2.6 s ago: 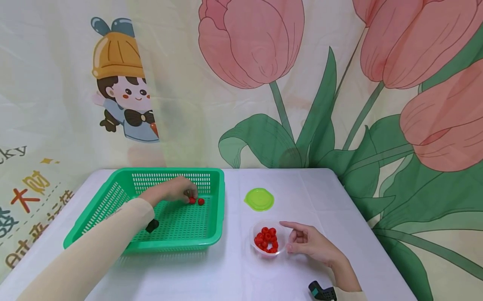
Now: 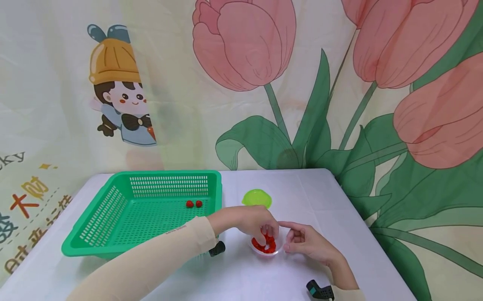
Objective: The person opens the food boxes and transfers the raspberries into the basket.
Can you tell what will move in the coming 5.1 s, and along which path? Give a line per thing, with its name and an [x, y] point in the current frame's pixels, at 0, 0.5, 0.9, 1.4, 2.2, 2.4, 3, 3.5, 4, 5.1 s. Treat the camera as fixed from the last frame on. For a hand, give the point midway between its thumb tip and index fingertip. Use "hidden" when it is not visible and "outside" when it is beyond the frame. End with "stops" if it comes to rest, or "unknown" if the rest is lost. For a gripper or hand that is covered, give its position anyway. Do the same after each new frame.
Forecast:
red raspberry: hidden hidden hidden hidden [264, 230] [263, 223] [233, 197] [202, 189] [188, 193] [182, 202]
left hand: [258, 240] [256, 247] [256, 248] [256, 249] [252, 230] [250, 224] [222, 199] [192, 190] [178, 194] [172, 201]

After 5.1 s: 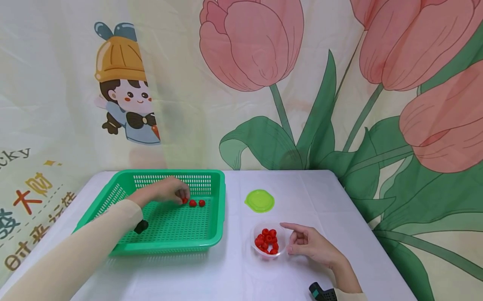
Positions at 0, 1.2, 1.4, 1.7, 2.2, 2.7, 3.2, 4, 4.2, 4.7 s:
left hand: [176, 200] [184, 194] [194, 194] [209, 197] [238, 212] [255, 227] [260, 233] [256, 239] [255, 240] [254, 242]

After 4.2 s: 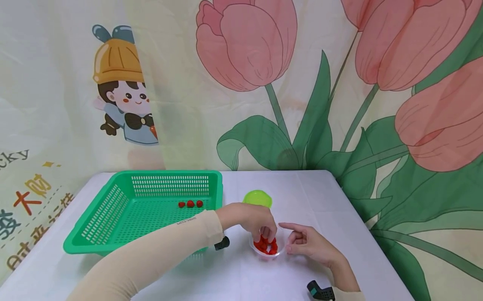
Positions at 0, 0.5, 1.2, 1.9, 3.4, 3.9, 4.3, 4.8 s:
red raspberry: hidden hidden hidden [266, 236] [198, 185] [183, 191] [177, 197] [175, 200]
left hand: [251, 240] [251, 242] [249, 242] [254, 239] [190, 187] [174, 193] [168, 197] [166, 200]

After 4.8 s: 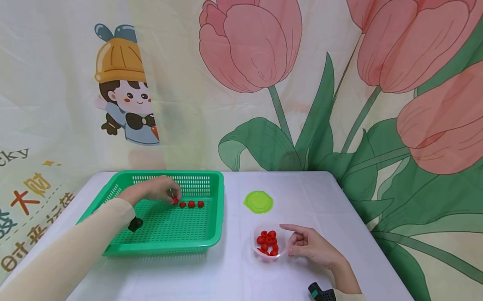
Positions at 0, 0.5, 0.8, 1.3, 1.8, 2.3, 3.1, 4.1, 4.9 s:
left hand: [167, 200] [166, 202] [167, 200] [184, 195] [216, 203] [247, 222] [257, 238] [260, 248] [261, 252]

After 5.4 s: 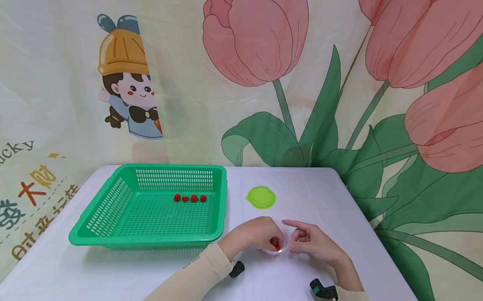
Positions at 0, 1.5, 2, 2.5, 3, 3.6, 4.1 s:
red raspberry: hidden [272, 236] [256, 212] [213, 182] [184, 182] [168, 192] [168, 196]
left hand: [264, 246] [260, 234] [245, 212] [203, 183] [176, 183] [160, 192] [159, 195]

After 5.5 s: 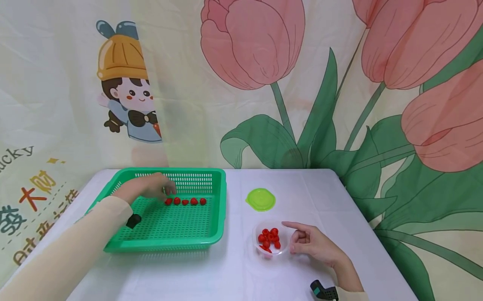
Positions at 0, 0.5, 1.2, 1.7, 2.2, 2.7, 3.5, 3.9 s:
left hand: [162, 197] [189, 189] [241, 219] [255, 231] [260, 240] [259, 246] [259, 252] [258, 251]

